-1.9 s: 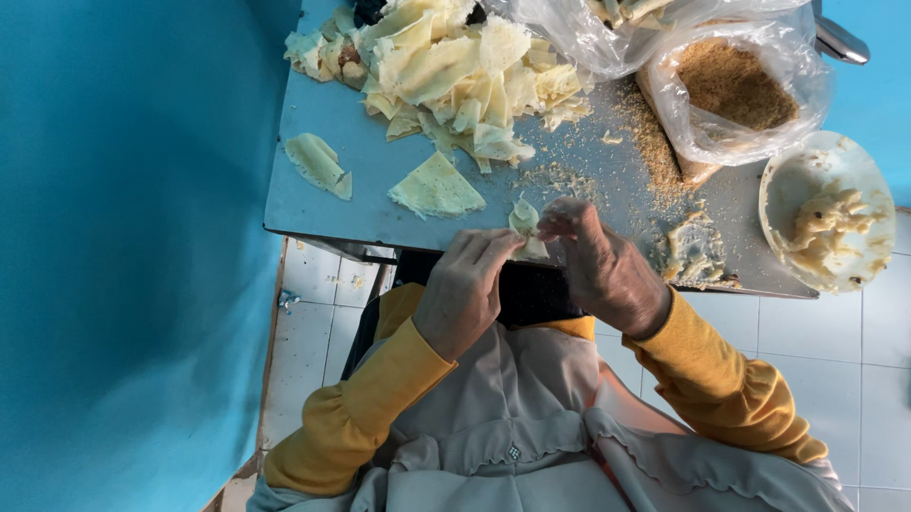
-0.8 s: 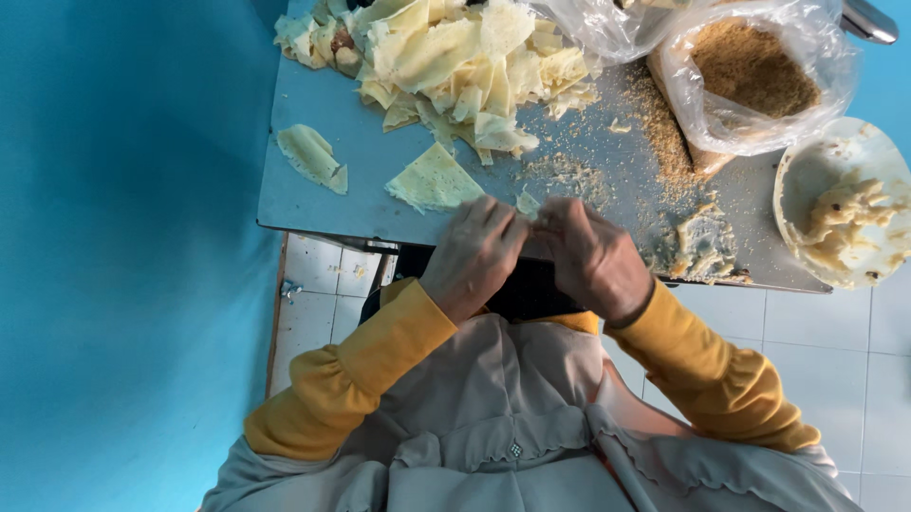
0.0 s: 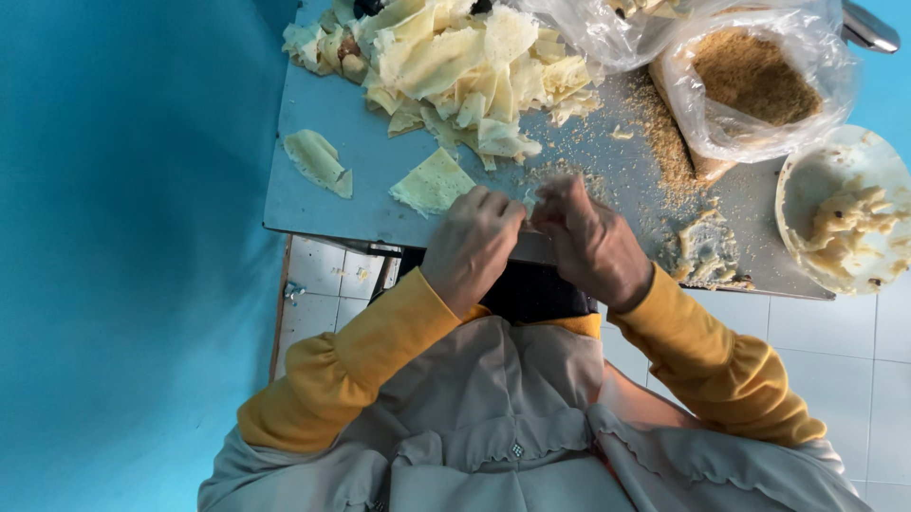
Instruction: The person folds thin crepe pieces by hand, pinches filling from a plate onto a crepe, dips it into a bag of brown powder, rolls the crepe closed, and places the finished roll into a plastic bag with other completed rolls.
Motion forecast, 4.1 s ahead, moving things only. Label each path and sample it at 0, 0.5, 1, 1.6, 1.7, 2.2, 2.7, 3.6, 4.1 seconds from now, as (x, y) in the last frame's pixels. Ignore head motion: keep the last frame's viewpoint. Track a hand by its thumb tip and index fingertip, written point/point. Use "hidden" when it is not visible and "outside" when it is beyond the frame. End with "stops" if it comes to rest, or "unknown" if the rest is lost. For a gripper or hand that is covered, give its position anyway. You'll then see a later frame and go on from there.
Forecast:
thin triangular crepe piece: (433, 183) (433, 183) (433, 183) (433, 183) (433, 183) (427, 189) (437, 177) (546, 227) (558, 219)
left hand: (514, 229)/(517, 220) (515, 253)/(517, 228) (530, 224)/(506, 164) (408, 190)/(417, 140) (409, 188)/(417, 141) (404, 190)/(412, 168) (457, 225)/(452, 198) (535, 214)/(519, 180) (528, 212)/(519, 204)
right hand: (549, 219)/(549, 182) (554, 243)/(549, 217) (570, 220)/(555, 168) (592, 105)/(604, 27) (480, 202)/(499, 144) (450, 200)/(445, 156) (465, 169)/(472, 129) (564, 214)/(580, 169) (590, 203)/(609, 167)

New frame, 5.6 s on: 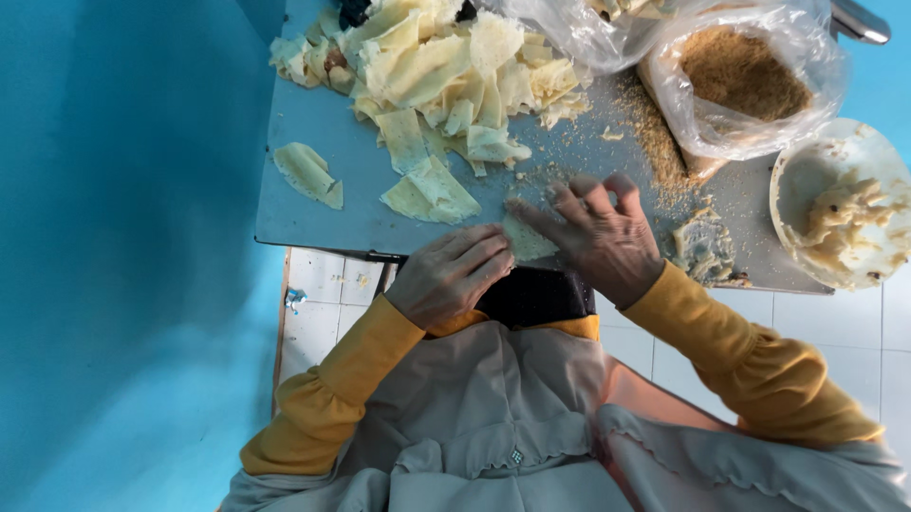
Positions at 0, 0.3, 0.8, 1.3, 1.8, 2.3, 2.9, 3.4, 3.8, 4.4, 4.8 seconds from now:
left hand: (501, 271)/(506, 255) (504, 268)/(506, 253) (505, 265)/(509, 249) (504, 265)/(511, 249) (504, 267)/(511, 248) (504, 270)/(511, 252) (506, 267)/(511, 253) (504, 268)/(505, 252) (503, 253)/(487, 239) (507, 250)/(497, 244) (501, 265)/(513, 243)
right hand: (553, 243)/(513, 202) (584, 213)/(551, 182) (774, 254)/(717, 226) (724, 267)/(701, 231) (574, 230)/(522, 205) (559, 223)/(553, 199) (743, 79)/(739, 74) (707, 85)/(715, 49) (574, 227)/(563, 193) (567, 232)/(565, 213) (573, 232)/(595, 189)

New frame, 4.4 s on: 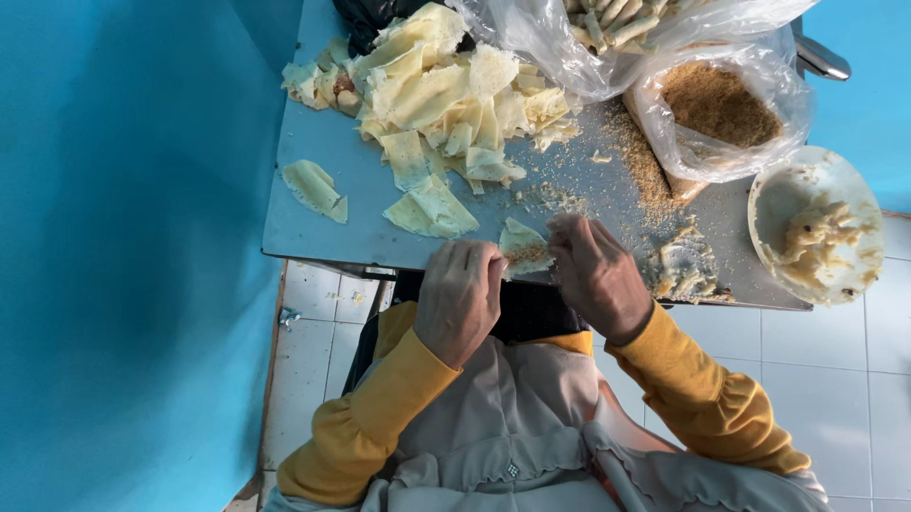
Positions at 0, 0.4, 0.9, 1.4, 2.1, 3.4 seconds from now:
thin triangular crepe piece: (525, 249) (527, 248) (519, 241) (520, 233) (517, 227) hidden
left hand: (503, 263)/(494, 257) (497, 277)/(509, 256) (510, 275)/(518, 255) (516, 259)/(513, 245) (501, 258)/(506, 240) (463, 217)/(469, 190)
right hand: (560, 248)/(558, 229) (566, 248)/(586, 205) (539, 273)/(533, 229) (533, 254)/(530, 210) (541, 252)/(527, 220) outside

